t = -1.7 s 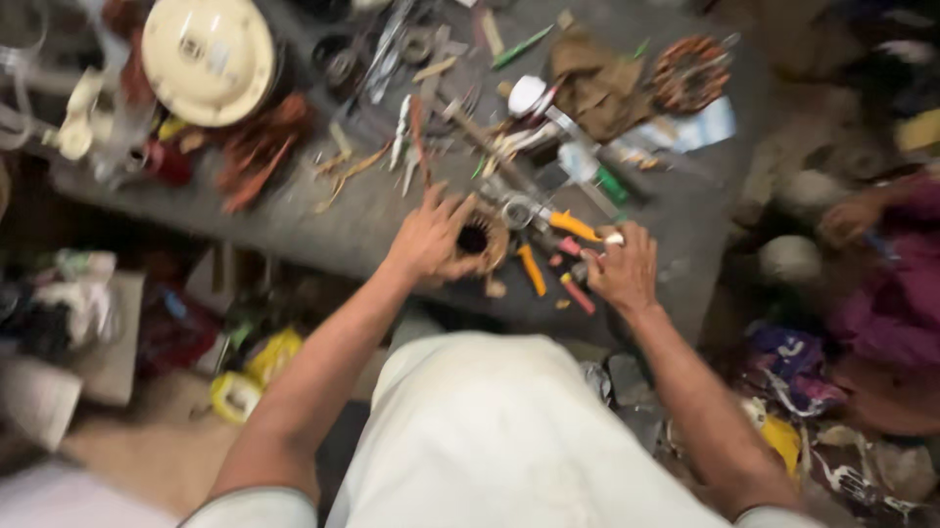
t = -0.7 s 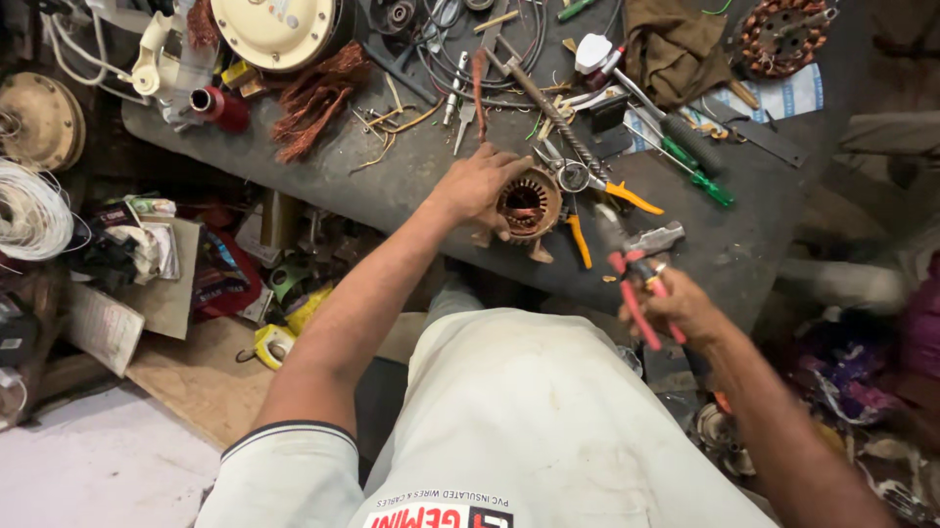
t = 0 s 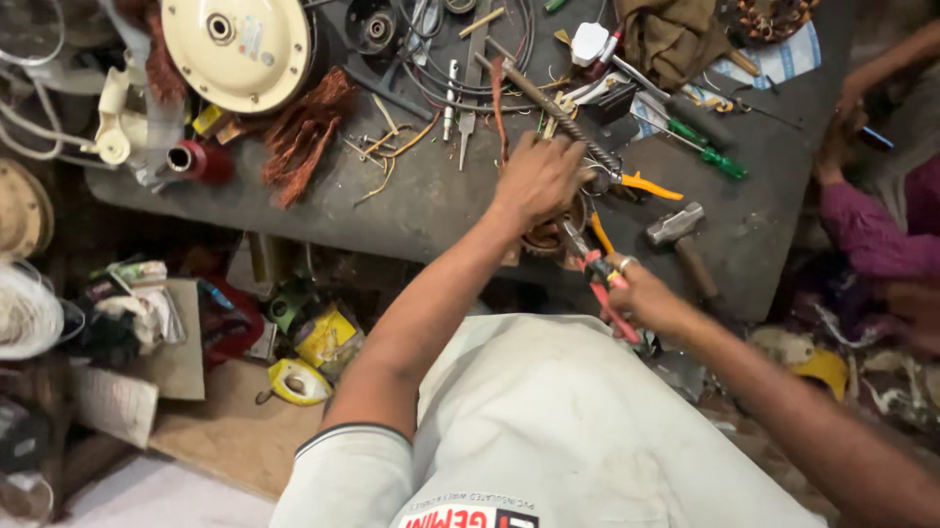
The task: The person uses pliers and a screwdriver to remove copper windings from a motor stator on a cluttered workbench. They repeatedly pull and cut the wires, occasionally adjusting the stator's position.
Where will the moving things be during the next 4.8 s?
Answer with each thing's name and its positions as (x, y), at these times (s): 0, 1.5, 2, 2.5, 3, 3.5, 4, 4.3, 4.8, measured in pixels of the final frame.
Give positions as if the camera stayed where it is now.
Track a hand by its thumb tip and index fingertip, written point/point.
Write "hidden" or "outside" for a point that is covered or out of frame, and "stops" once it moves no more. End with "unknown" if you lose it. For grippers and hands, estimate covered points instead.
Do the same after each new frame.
round motor stator with copper windings: (549, 223) (557, 225) (555, 211) (531, 226) (521, 232) (528, 222) (540, 209) (544, 205) (533, 217)
red-handled pliers: (596, 271) (582, 281) (592, 265) (563, 274) (542, 281) (559, 268) (575, 256) stops
left hand: (589, 174)/(574, 156) (577, 178)/(557, 170) (556, 250)/(558, 222) (589, 166)/(553, 164) (574, 182)/(545, 172) (585, 162)/(549, 156) (528, 250)/(539, 213) (536, 253)/(544, 220) (591, 166)/(583, 141)
right hand: (610, 305)/(593, 268) (577, 316)/(581, 291) (594, 291)/(583, 275) (577, 314)/(588, 302) (547, 326)/(565, 304) (558, 301)/(577, 292) (593, 282)/(573, 289) (588, 289)/(567, 272) (578, 286)/(567, 282)

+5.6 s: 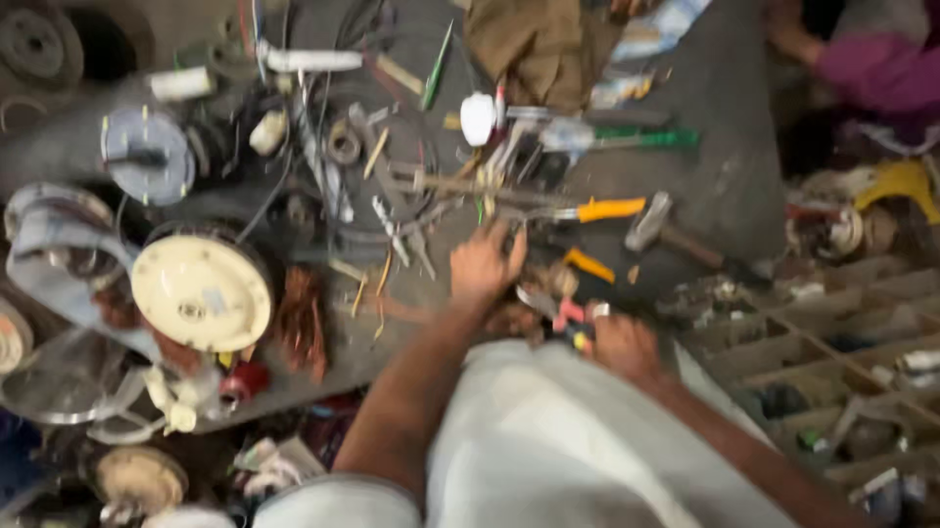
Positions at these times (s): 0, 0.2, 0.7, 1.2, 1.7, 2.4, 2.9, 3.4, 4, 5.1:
round motor stator with copper windings: (526, 298) (527, 297) (535, 288) (524, 282) (531, 273) (527, 277) (540, 285) (550, 285) (541, 282) (551, 283)
red-handled pliers: (566, 314) (566, 327) (570, 310) (587, 293) (593, 272) (595, 291) (584, 304) (587, 312) (578, 305) (585, 306)
left hand: (530, 225)/(514, 216) (530, 233)/(517, 219) (536, 230)/(522, 211) (532, 210)/(514, 198) (543, 203)/(519, 190) (540, 208)/(511, 190) (561, 214)/(532, 202) (561, 225)/(539, 199) (563, 216)/(538, 203) (571, 222)/(547, 204)
right hand: (588, 336)/(598, 310) (581, 344)/(594, 311) (587, 336)/(593, 301) (598, 316)/(603, 324) (612, 308)/(633, 296) (609, 318)/(607, 310) (609, 334)/(614, 303) (603, 343)/(609, 314) (592, 332)/(601, 306) (590, 319)/(601, 308)

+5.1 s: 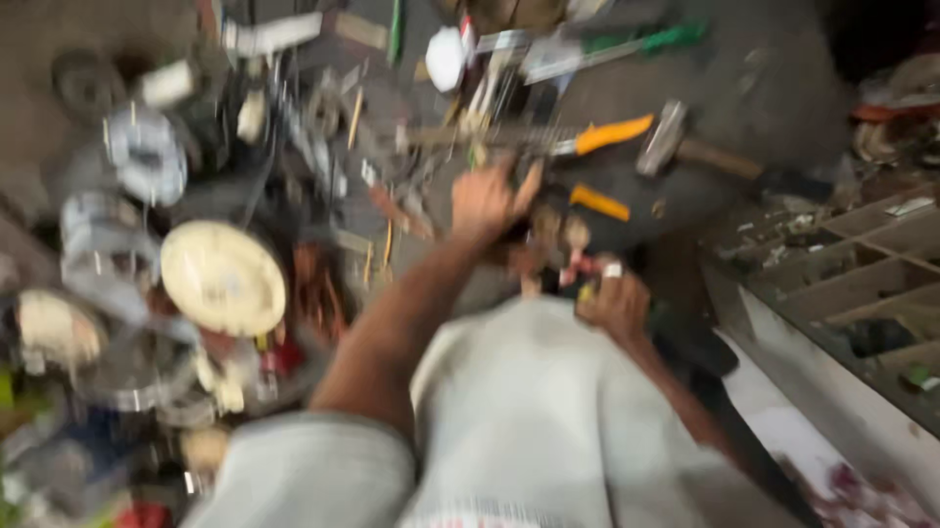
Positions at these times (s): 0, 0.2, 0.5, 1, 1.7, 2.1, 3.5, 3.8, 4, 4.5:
round motor stator with copper windings: (530, 243) (530, 230) (528, 258) (528, 215) (514, 217) (515, 222) (543, 231) (552, 238) (547, 238) (552, 233)
red-handled pliers: (579, 268) (577, 250) (578, 279) (584, 245) (583, 224) (583, 231) (590, 258) (594, 270) (585, 268) (600, 266)
left hand: (542, 177)/(520, 162) (545, 166)/(524, 148) (535, 181)/(530, 151) (545, 142)/(517, 120) (550, 252)/(524, 227) (544, 247)/(527, 241) (564, 158)/(536, 133) (560, 161)/(535, 137) (554, 169)/(539, 135) (564, 172)/(548, 136)
right hand: (586, 282)/(595, 269) (580, 277)/(591, 262) (590, 278)/(598, 266) (589, 278)/(596, 252) (595, 254)/(586, 243) (594, 262)/(591, 250) (607, 281)/(614, 259) (599, 270)/(608, 261) (588, 267)/(601, 261) (582, 263)/(603, 262)

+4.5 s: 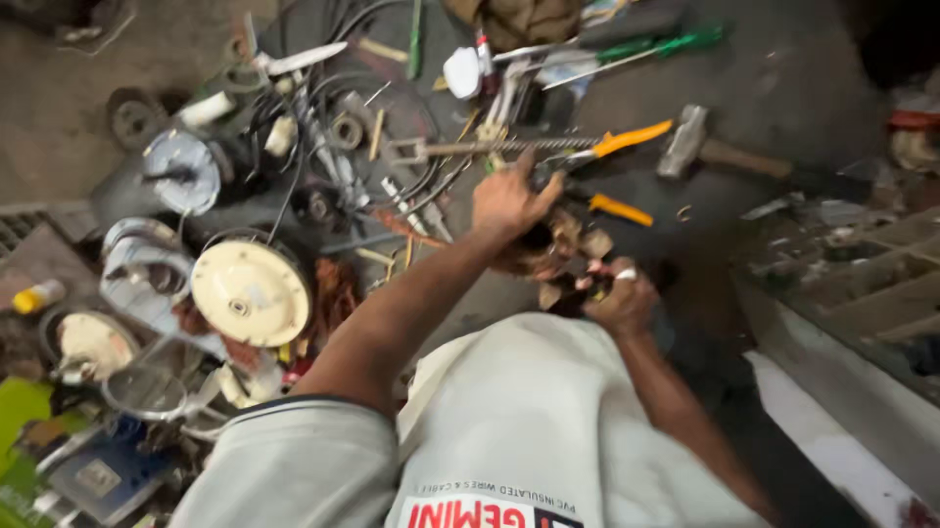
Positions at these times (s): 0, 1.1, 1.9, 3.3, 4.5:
red-handled pliers: (590, 274) (589, 255) (578, 265) (598, 244) (604, 236)
left hand: (549, 186)/(533, 155) (553, 168)/(527, 150) (541, 181)/(514, 161) (546, 168)/(521, 152) (546, 167)/(524, 153)
right hand: (573, 272)/(593, 270) (614, 279)/(593, 282) (602, 299)/(611, 273) (646, 254)/(645, 268) (631, 282)/(634, 280)

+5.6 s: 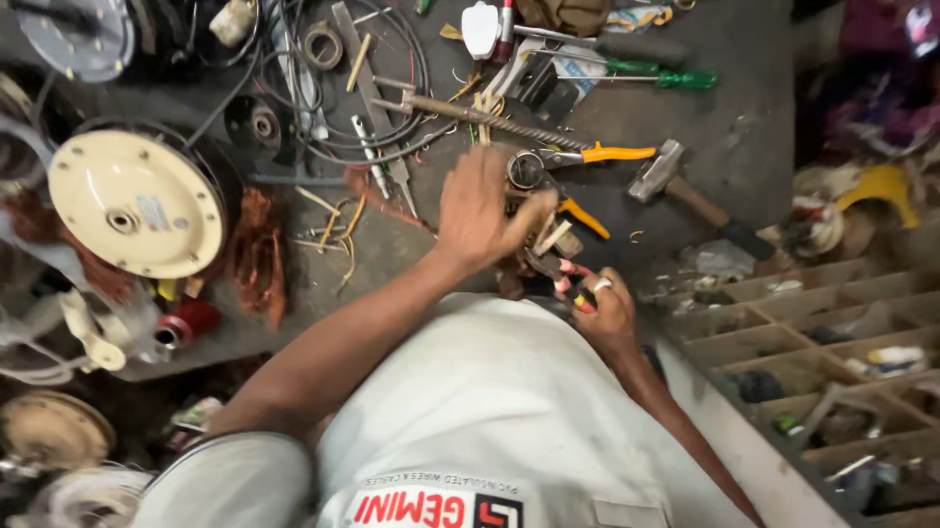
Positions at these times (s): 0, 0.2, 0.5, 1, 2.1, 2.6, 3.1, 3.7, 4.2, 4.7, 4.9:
round motor stator with copper windings: (520, 246) (514, 228) (498, 225) (495, 232) (490, 219) (482, 225) (492, 224) (481, 230) stops
red-handled pliers: (566, 274) (580, 277) (674, 192) (620, 321) stops
left hand: (546, 207)/(513, 160) (537, 278)/(530, 246) (531, 275)/(535, 233) (530, 255)/(521, 244) (526, 226)/(528, 217) (528, 232)/(525, 228) (529, 233)/(527, 220) (523, 232)/(524, 219) (516, 230)/(520, 218) (515, 230)/(520, 223) (515, 234)/(502, 206)
right hand: (562, 294)/(580, 291) (598, 303)/(615, 294) (682, 225)/(704, 194) (561, 245)/(540, 230) (551, 252)/(536, 235) (553, 235)/(540, 223) (553, 220)/(526, 210) (585, 256)/(554, 261) (525, 199)/(522, 187) (525, 226)/(539, 216) (530, 208)/(552, 214)

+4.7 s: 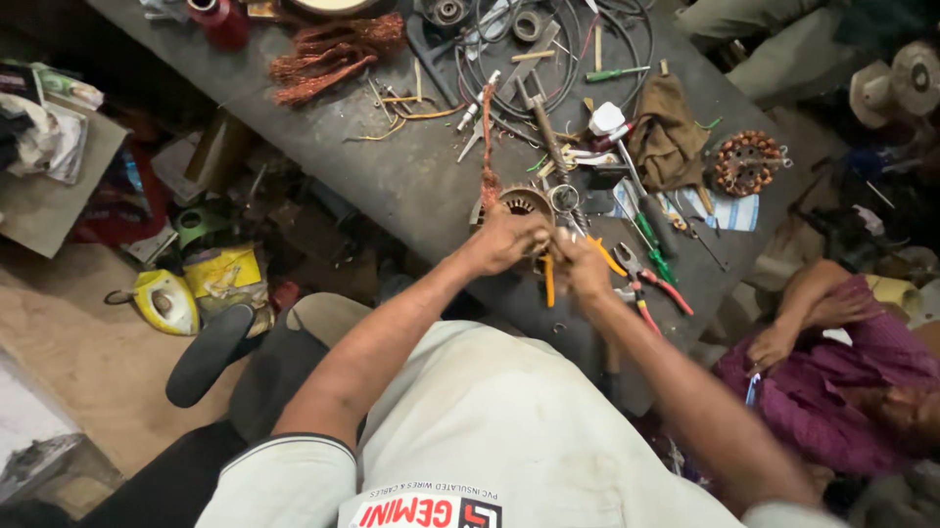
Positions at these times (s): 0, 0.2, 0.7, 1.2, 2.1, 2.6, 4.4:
round motor stator with copper windings: (520, 219) (516, 217) (509, 216) (514, 214) (516, 218) (535, 232) (535, 232)
smartphone: hidden hidden hidden hidden (898, 23) (898, 23) (796, 201)
left hand: (542, 236)/(546, 237) (537, 240)/(548, 216) (539, 238)/(546, 237) (539, 242)/(539, 244) (538, 241)/(541, 242) (528, 227)/(525, 212) (463, 349)/(494, 328)
right hand: (542, 245)/(552, 251) (550, 243)/(555, 262) (552, 252)/(557, 233) (561, 276)/(550, 262) (546, 222)/(553, 204) (718, 392)/(726, 360) (787, 266)/(730, 225)

